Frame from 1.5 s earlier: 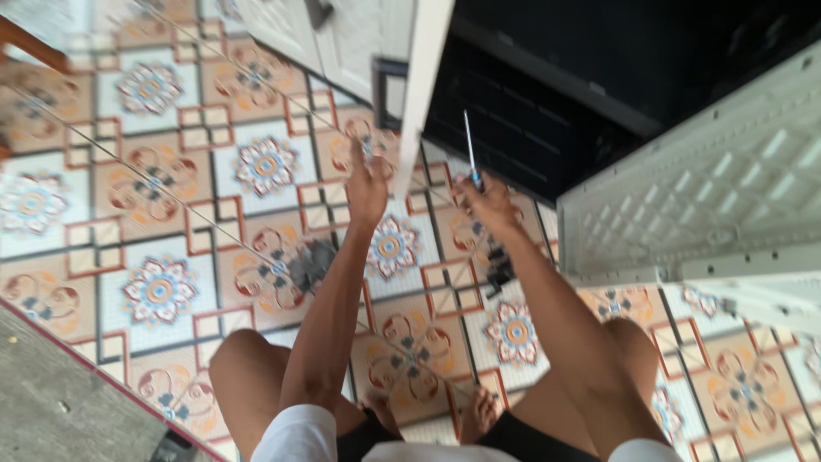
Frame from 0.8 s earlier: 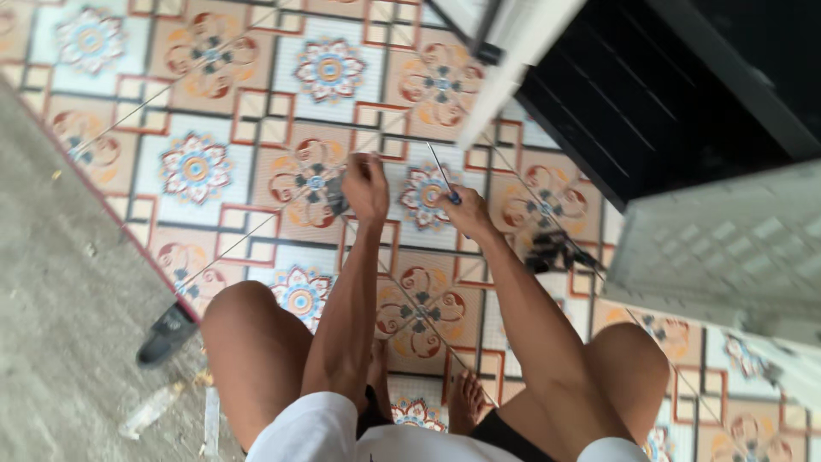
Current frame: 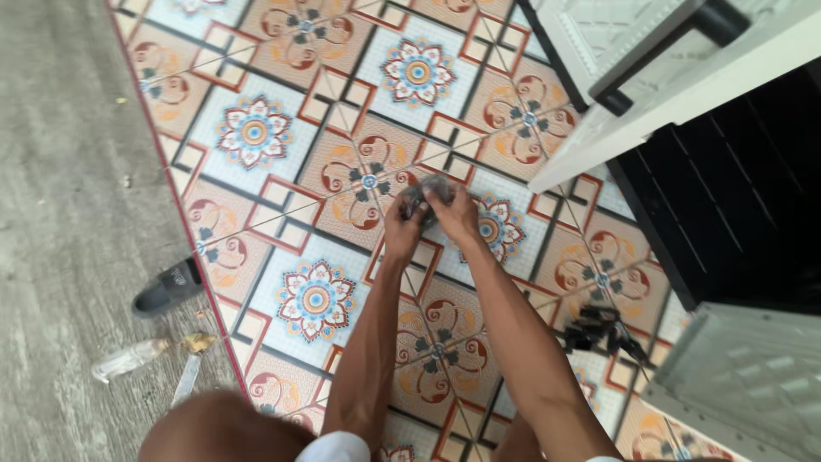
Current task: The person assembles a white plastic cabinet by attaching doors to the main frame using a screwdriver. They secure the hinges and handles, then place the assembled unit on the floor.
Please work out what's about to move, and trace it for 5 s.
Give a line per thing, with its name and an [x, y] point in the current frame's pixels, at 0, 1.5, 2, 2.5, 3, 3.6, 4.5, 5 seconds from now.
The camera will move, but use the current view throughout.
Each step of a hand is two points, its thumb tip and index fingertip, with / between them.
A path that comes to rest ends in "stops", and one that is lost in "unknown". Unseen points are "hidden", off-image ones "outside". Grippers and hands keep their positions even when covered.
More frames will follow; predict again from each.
blue-handled screwdriver: hidden [441, 206] [446, 207] [460, 213] stops
small gray plastic bag of screws: [427, 198] [418, 219] [411, 221] [409, 226] [404, 227] [410, 231] [409, 225] [385, 207]
left hand: [421, 207]/[419, 201] [399, 218]/[398, 218] [396, 220]/[389, 219] [390, 227]/[386, 219] [407, 224]/[389, 222] [400, 232]/[385, 220] [392, 226]/[380, 219] [388, 211]/[347, 198]
right hand: [428, 192]/[446, 188] [433, 220]/[434, 204] [416, 233]/[421, 222] [426, 210]/[430, 203] [414, 234]/[408, 220] [420, 248]/[422, 231] [424, 221]/[423, 217] [436, 210]/[431, 205]

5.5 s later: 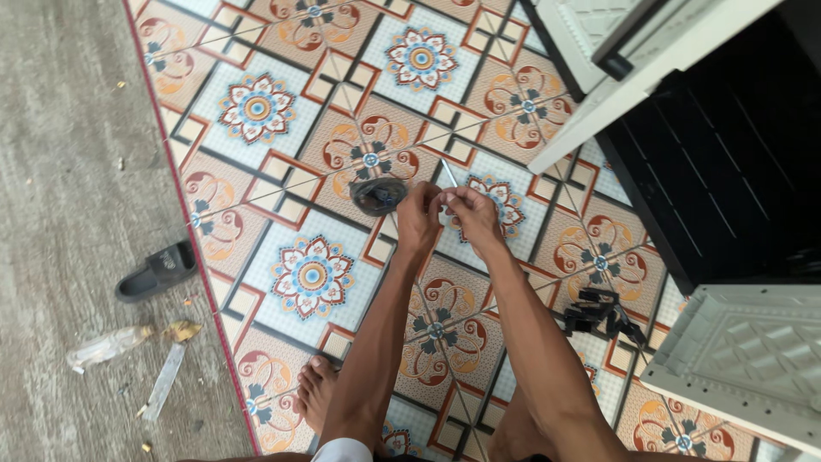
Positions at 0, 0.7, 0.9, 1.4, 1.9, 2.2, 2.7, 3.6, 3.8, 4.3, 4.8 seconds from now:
blue-handled screwdriver: [458, 190] [604, 189] [707, 165] outside outside [778, 40] [764, 26] outside outside [612, 102] [589, 129]
white plastic cabinet door with dark handle: [635, 80] [635, 80] [635, 80] [635, 80] [635, 80] outside outside outside outside outside outside
small metal screw: [441, 195] hidden hidden hidden [705, 105] [659, 93] [643, 76] [614, 46] [611, 49] hidden hidden
left hand: [439, 194]/[438, 193] [503, 174]/[505, 172] [588, 163]/[588, 157] [749, 140]/[759, 124] [659, 72]/[597, 27] [670, 63]/outside [679, 65]/outside [612, 4]/outside [590, 4]/outside outside outside
right hand: [448, 197]/[442, 195] [532, 196]/[529, 201] [593, 169]/[583, 167] [734, 142]/[716, 134] [709, 115]/[704, 121] [671, 104]/[669, 107] [674, 79]/[663, 77] [632, 47]/[629, 43] [628, 45]/[625, 47] [581, 150]/[591, 148] [572, 162]/[581, 168]

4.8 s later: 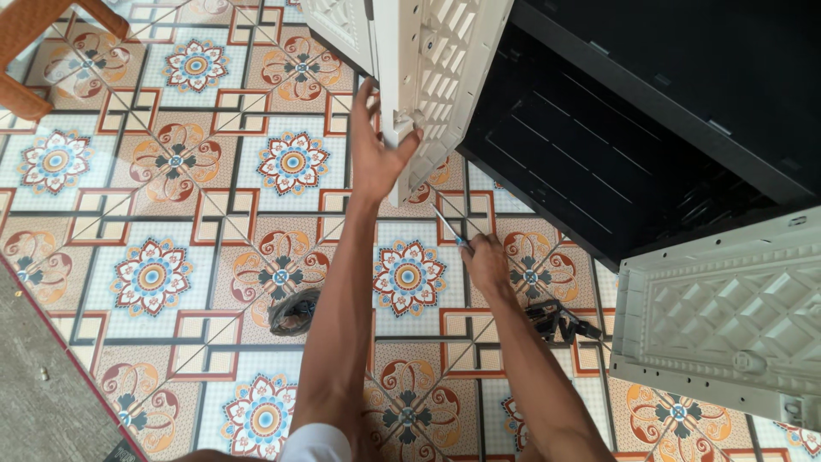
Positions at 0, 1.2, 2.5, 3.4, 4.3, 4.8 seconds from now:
blue-handled screwdriver: [454, 234] [407, 241] [450, 215] stops
white plastic cabinet door with dark handle: [434, 83] [432, 97] [435, 79] [436, 66] [441, 61] [444, 57]
small metal screw: hidden hidden [424, 141] [416, 111] [417, 119] [419, 119]
left hand: [418, 130]/[368, 78] [406, 226]/[391, 221] [419, 127]/[378, 57] [422, 127]/[377, 61] stops
right hand: [461, 249]/[471, 250] [508, 231]/[503, 231] [445, 132]/[440, 128] [424, 108]/[426, 106] [428, 119]/[428, 118] [427, 120]/[433, 118]

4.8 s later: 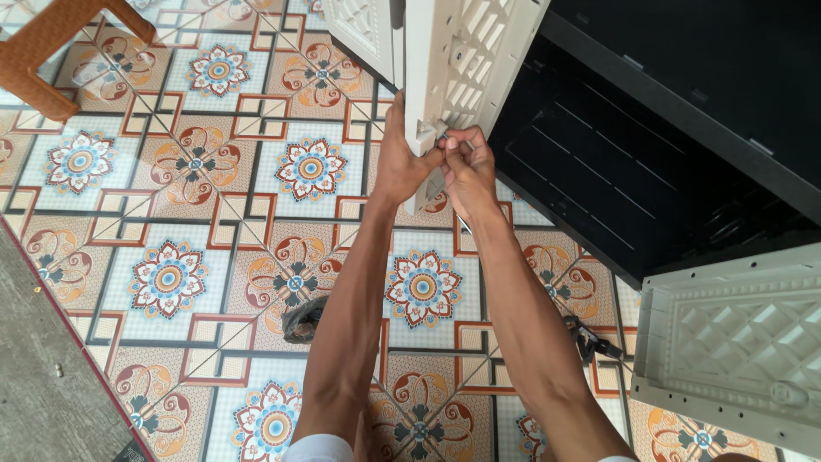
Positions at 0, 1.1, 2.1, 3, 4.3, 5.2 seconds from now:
blue-handled screwdriver: [467, 228] [479, 251] [505, 197] [489, 195] [487, 190] [489, 188]
white plastic cabinet door with dark handle: [464, 77] [470, 82] [449, 81] [450, 80] [448, 78] [446, 66]
left hand: [444, 150]/[402, 88] [449, 152]/[408, 93] [433, 147]/[392, 88] [430, 147]/[392, 87] [429, 149]/[391, 86] [421, 154]/[387, 97]
right hand: [447, 140]/[453, 138] [476, 254]/[484, 247] [503, 216]/[506, 190] [486, 210]/[489, 185] [494, 214]/[491, 188] [512, 200]/[518, 181]

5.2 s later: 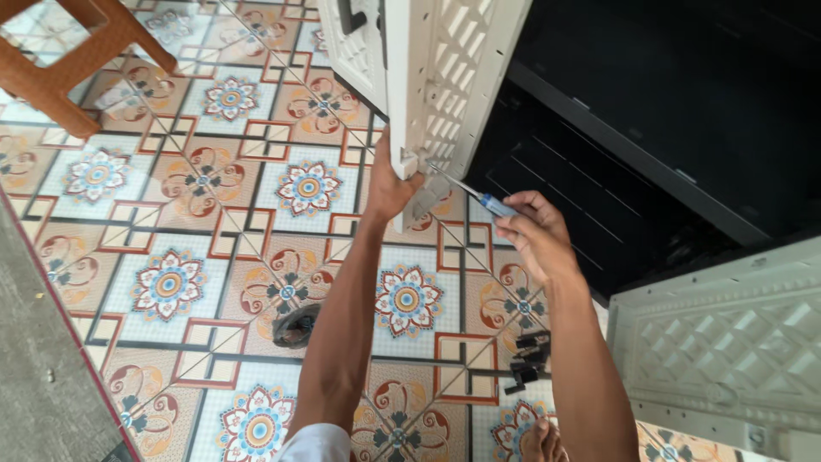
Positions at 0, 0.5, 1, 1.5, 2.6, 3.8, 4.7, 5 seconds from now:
white plastic cabinet door with dark handle: [446, 96] [444, 87] [446, 68] [448, 61] [452, 48] [442, 104] stops
right hand: [503, 215]/[509, 199] [497, 212]/[497, 219] [500, 215]/[512, 203] [511, 202]/[518, 196] [512, 203]/[518, 195] [485, 225]/[497, 221] [498, 221]/[499, 213] [514, 201]/[516, 225]

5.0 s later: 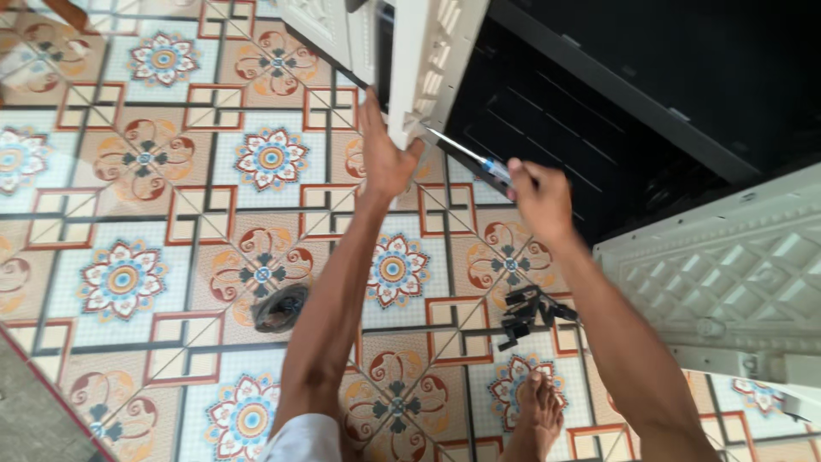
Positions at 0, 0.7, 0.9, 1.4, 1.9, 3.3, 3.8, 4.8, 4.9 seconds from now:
blue-handled screwdriver: [478, 159] [486, 169] [477, 168] [480, 172] [477, 171] [480, 171] [485, 166] [476, 184] [473, 158]
white plastic cabinet door with dark handle: [431, 71] [434, 74] [436, 37] [453, 20] [445, 40] [448, 34] [456, 34] [441, 59] [438, 33]
right hand: [512, 169]/[514, 195] [503, 192]/[520, 179] [499, 190]/[503, 174] [500, 190]/[503, 185] [502, 190]/[506, 181] [497, 193]/[504, 178] [503, 189]/[511, 178] [491, 208]/[496, 187] [485, 199]/[491, 181]

